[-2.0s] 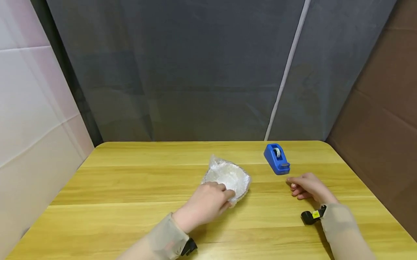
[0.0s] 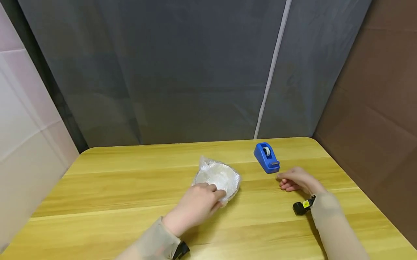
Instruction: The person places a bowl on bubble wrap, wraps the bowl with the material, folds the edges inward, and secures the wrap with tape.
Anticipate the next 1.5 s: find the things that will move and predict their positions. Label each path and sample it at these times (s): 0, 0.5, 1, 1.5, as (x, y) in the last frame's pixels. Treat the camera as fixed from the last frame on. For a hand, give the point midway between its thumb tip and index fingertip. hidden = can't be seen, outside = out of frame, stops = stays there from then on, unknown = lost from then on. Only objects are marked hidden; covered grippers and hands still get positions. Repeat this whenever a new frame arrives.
strip of clear tape: (278, 172) (279, 172) (278, 173) (238, 167)
right hand: (269, 179) (271, 178) (267, 177) (239, 168)

